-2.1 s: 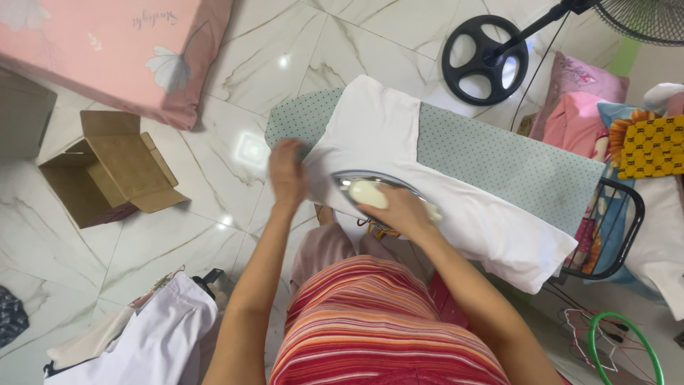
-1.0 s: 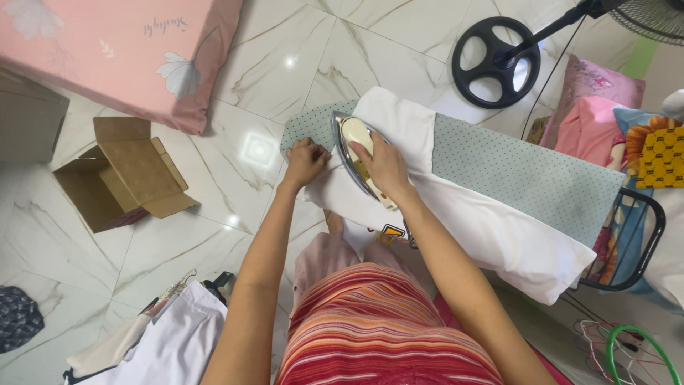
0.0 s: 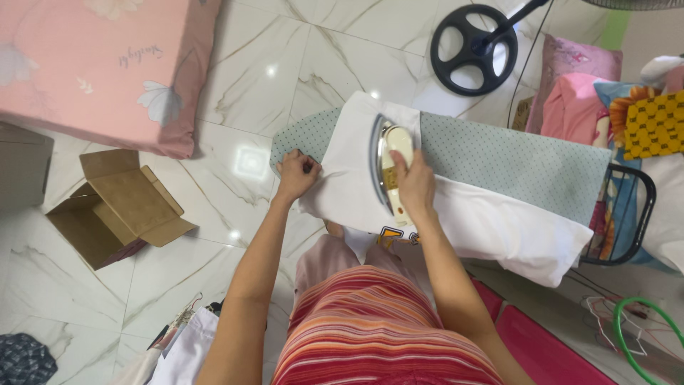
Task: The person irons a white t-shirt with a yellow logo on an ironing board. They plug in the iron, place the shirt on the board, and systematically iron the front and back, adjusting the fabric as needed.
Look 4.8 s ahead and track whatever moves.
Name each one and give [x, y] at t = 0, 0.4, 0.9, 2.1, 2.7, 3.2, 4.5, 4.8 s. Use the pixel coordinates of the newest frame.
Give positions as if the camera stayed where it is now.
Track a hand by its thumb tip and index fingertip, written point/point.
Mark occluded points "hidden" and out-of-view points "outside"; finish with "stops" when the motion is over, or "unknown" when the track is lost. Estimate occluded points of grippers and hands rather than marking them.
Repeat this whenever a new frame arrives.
cream and chrome iron: [394, 166] [413, 170] [401, 153] [445, 224] [390, 212] [499, 251] [654, 227] [654, 227]
white t-shirt with yellow logo: [433, 205] [437, 214] [433, 209] [421, 216] [430, 219] [440, 225] [436, 213] [440, 239]
left hand: [320, 168]/[313, 170] [330, 164]/[317, 169] [325, 158]/[315, 163] [336, 150]/[322, 144] [337, 133]/[334, 134] [350, 144]/[337, 121] [347, 158]/[337, 137] [300, 201]/[306, 172]
right hand: [393, 151]/[405, 161] [416, 152]/[421, 164] [404, 132]/[411, 145] [426, 220]/[441, 218] [356, 218]/[375, 207] [490, 236]/[491, 237] [541, 246]/[554, 229] [613, 304]/[610, 298]

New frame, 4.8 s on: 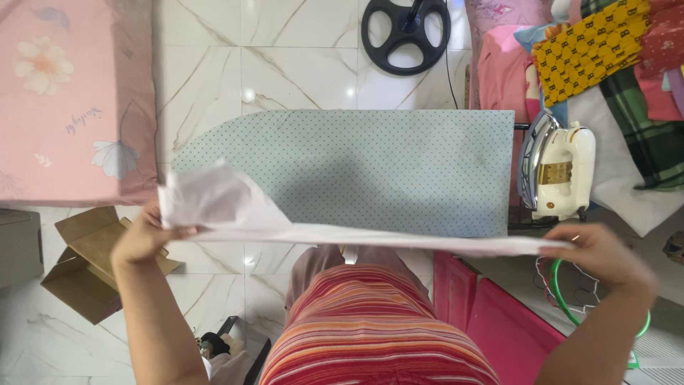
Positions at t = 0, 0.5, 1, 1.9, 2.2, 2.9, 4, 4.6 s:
white t-shirt with yellow logo: [347, 235] [370, 165] [365, 173] [351, 172] [344, 169] [343, 175] [345, 174] [348, 167]
left hand: [194, 234]/[196, 204] [221, 54]/[179, 26] [212, 139]/[202, 144] [197, 168]/[196, 178] [198, 169]/[193, 178] [209, 195]/[179, 190] [216, 188]/[187, 176] [227, 175]/[221, 178]
right hand: [547, 255]/[545, 249] [518, 81]/[526, 67] [486, 187]/[506, 188] [502, 182]/[504, 191] [493, 135]/[498, 138] [495, 189]/[506, 194] [478, 188]/[484, 177] [558, 143]/[573, 149]

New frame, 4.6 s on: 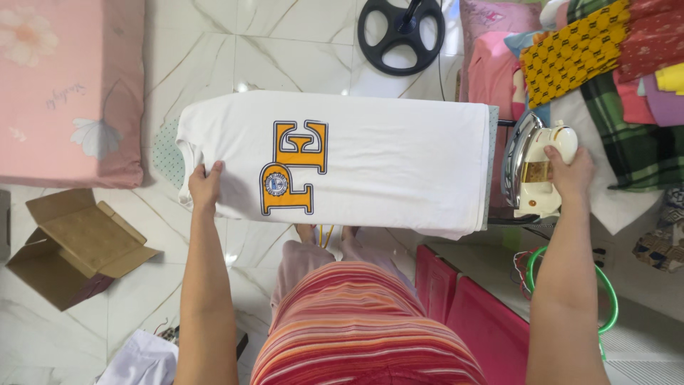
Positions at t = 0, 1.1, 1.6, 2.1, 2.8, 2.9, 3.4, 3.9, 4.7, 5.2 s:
cream and chrome iron: [539, 168] [472, 198] [398, 161] [433, 171] [338, 166] [323, 166] [471, 156] [360, 133] [239, 129] [281, 125]
white t-shirt with yellow logo: [342, 163] [336, 166] [329, 167] [329, 167] [333, 163] [335, 165] [340, 165] [329, 168] [317, 165] [328, 165]
left hand: [219, 164]/[212, 168] [245, 173]/[213, 177] [245, 173]/[212, 175] [239, 171]/[209, 172] [214, 163]/[218, 167] [217, 163]/[218, 169] [227, 159]/[222, 164] [220, 142]/[208, 140] [213, 158]/[203, 144] [207, 155]/[194, 141]
right hand: [546, 149]/[561, 156] [473, 189]/[493, 182] [382, 165]/[398, 141] [419, 172]/[435, 152] [315, 180]/[334, 157] [301, 179]/[317, 152] [457, 153]/[484, 143] [353, 135]/[371, 118] [226, 138]/[238, 116] [267, 132]/[278, 110]

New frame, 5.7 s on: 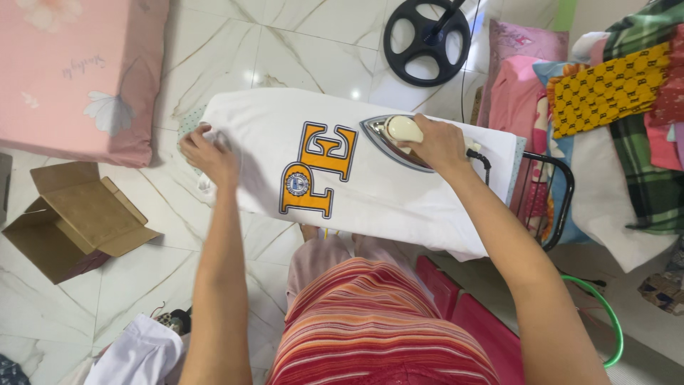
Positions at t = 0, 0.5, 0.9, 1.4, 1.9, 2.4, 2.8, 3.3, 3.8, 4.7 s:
cream and chrome iron: [413, 142] [485, 178] [495, 184] [496, 185] [494, 176] [478, 174] [443, 167] [395, 157] [347, 152] [277, 148]
white t-shirt with yellow logo: [361, 169] [361, 169] [361, 169] [367, 171] [371, 163] [371, 164] [369, 164] [371, 162] [370, 163] [377, 166]
left hand: [219, 143]/[208, 128] [378, 164]/[366, 129] [376, 163]/[364, 128] [218, 161]/[202, 149] [228, 151]/[216, 151] [228, 153]/[217, 153] [226, 154]/[219, 157] stops
right hand: [396, 145]/[416, 127] [471, 178]/[497, 168] [483, 187]/[501, 170] [485, 188]/[506, 174] [479, 181]/[507, 173] [458, 179]/[490, 169] [424, 176]/[455, 163] [376, 166]/[399, 148] [326, 163]/[347, 140] [254, 156]/[270, 136]

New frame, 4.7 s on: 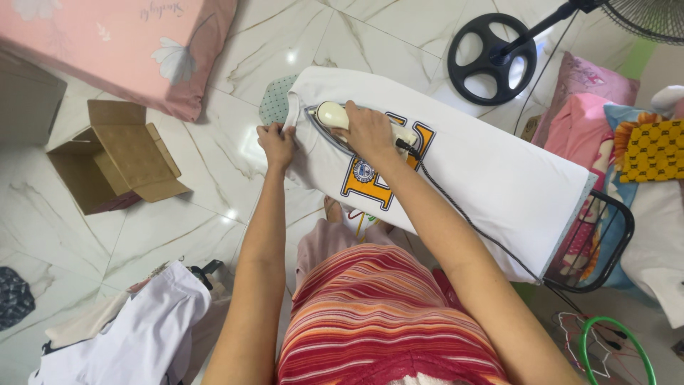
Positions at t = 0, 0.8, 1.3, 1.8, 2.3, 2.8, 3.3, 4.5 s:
cream and chrome iron: [355, 129] [491, 198] [579, 246] [568, 237] [535, 207] [507, 178] [463, 154] [346, 112]
white t-shirt with yellow logo: [436, 169] [420, 170] [419, 171] [433, 176] [433, 176] [433, 176] [431, 171] [437, 170]
left hand: [292, 129]/[284, 129] [291, 129]/[280, 129] [293, 127]/[280, 124] [418, 166]/[416, 131] [420, 171]/[421, 134] [363, 144]/[334, 112] [291, 128]/[289, 128] [292, 129]/[291, 132]
right hand: [331, 132]/[351, 115] [483, 203]/[492, 185] [574, 242]/[597, 241] [565, 236]/[582, 228] [529, 203]/[547, 199] [495, 172]/[516, 169] [457, 153]/[472, 144] [334, 107]/[353, 98]

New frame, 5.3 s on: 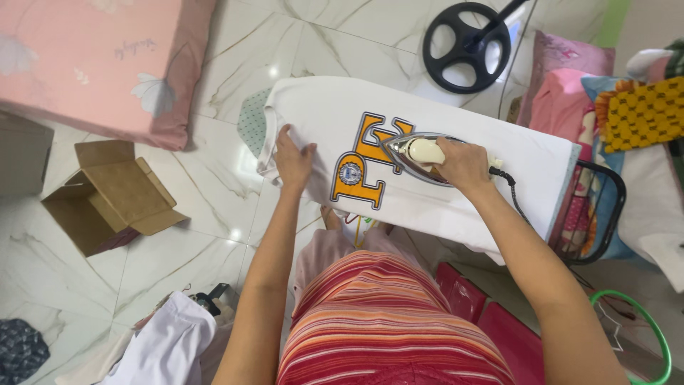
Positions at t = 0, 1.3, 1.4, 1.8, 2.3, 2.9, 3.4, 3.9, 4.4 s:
cream and chrome iron: [435, 158] [517, 176] [535, 191] [524, 195] [459, 163] [503, 172] [598, 218] [599, 216] [619, 220]
white t-shirt with yellow logo: [417, 163] [417, 163] [417, 163] [417, 163] [426, 168] [416, 169] [427, 168] [427, 168] [433, 171]
left hand: [312, 145]/[288, 129] [425, 167]/[414, 128] [425, 168]/[414, 128] [416, 164]/[405, 126] [304, 142]/[282, 127] [300, 144]/[280, 130] [439, 179]/[434, 140] [408, 172]/[392, 133] [311, 105]/[290, 101]
right hand: [431, 157]/[439, 148] [514, 177]/[534, 166] [541, 195]/[552, 177] [532, 200]/[541, 190] [453, 165]/[466, 154] [506, 164]/[531, 161] [612, 201]/[638, 210] [606, 201]/[660, 209] [552, 153]/[572, 154]

